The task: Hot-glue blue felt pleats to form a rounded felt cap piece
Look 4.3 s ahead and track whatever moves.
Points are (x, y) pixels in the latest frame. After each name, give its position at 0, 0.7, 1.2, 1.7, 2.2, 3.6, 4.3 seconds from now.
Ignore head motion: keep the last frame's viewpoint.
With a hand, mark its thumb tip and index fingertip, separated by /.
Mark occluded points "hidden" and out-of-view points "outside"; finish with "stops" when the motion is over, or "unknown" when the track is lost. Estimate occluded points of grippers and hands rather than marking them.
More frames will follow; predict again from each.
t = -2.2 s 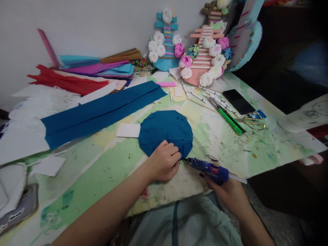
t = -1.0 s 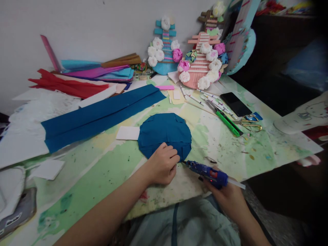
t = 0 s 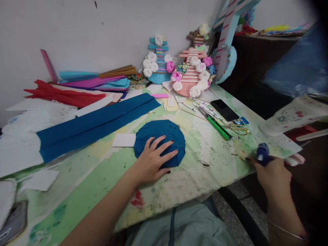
blue hot glue gun: (263, 154) (250, 156) stops
left hand: (170, 169)/(178, 152) (170, 164)/(176, 154) (170, 161)/(174, 154) (171, 161)/(174, 155) stops
right hand: (251, 156)/(265, 155) (212, 161)/(211, 153) (183, 152)/(181, 152) (180, 153)/(180, 153) (178, 156)/(183, 150) (181, 154)/(181, 148) (185, 150)/(186, 148)

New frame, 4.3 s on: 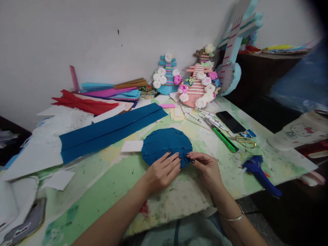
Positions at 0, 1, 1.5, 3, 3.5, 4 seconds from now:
round blue felt piece with white tab: (167, 148) (157, 125) (161, 148) (162, 170) (165, 174) (171, 177)
left hand: (179, 171)/(182, 165) (133, 132)/(134, 125) (137, 132)/(132, 124) (143, 140)/(147, 135) (146, 144)/(148, 147) (149, 153)/(145, 156)
right hand: (191, 161)/(192, 158) (194, 158)/(188, 149) (184, 176)/(179, 170) unknown

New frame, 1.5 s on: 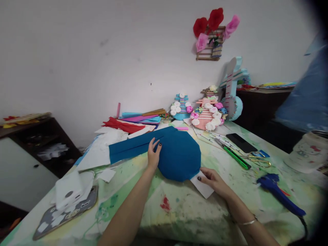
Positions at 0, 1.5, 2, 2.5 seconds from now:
round blue felt piece with white tab: (179, 156) (180, 173) (182, 177) (187, 178)
left hand: (162, 143)/(158, 138) (166, 149)/(169, 147) (167, 153)/(168, 156) (170, 158)/(167, 162)

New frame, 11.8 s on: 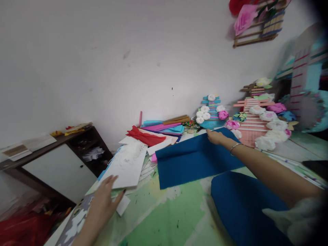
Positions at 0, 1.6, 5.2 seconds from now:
round blue felt piece with white tab: (249, 208) (311, 223) hidden
long blue felt sheet: (197, 157) (197, 176) (208, 188)
right hand: (207, 139)/(207, 135) outside unknown

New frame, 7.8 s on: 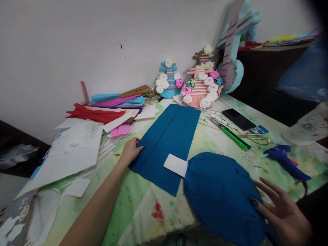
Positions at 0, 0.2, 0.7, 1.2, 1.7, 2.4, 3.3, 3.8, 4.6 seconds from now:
round blue felt piece with white tab: (224, 195) (244, 183) (224, 110) (221, 120) stops
long blue felt sheet: (167, 143) (163, 146) (154, 157) (148, 148) (150, 149) (149, 148) (157, 155) (158, 153) (160, 154)
left hand: (142, 146)/(140, 141) (139, 149)/(140, 142) (124, 153)/(129, 146) (143, 169)/(145, 158) (137, 185)/(145, 177) (124, 185)/(131, 179) (103, 203)/(106, 202) (106, 184)/(104, 185) (110, 185)/(101, 190)
right hand: (255, 200)/(262, 179) (271, 188)/(280, 169) (240, 118)/(246, 114) (233, 123)/(237, 116) (189, 140)/(182, 139) (183, 151)/(176, 138) unknown

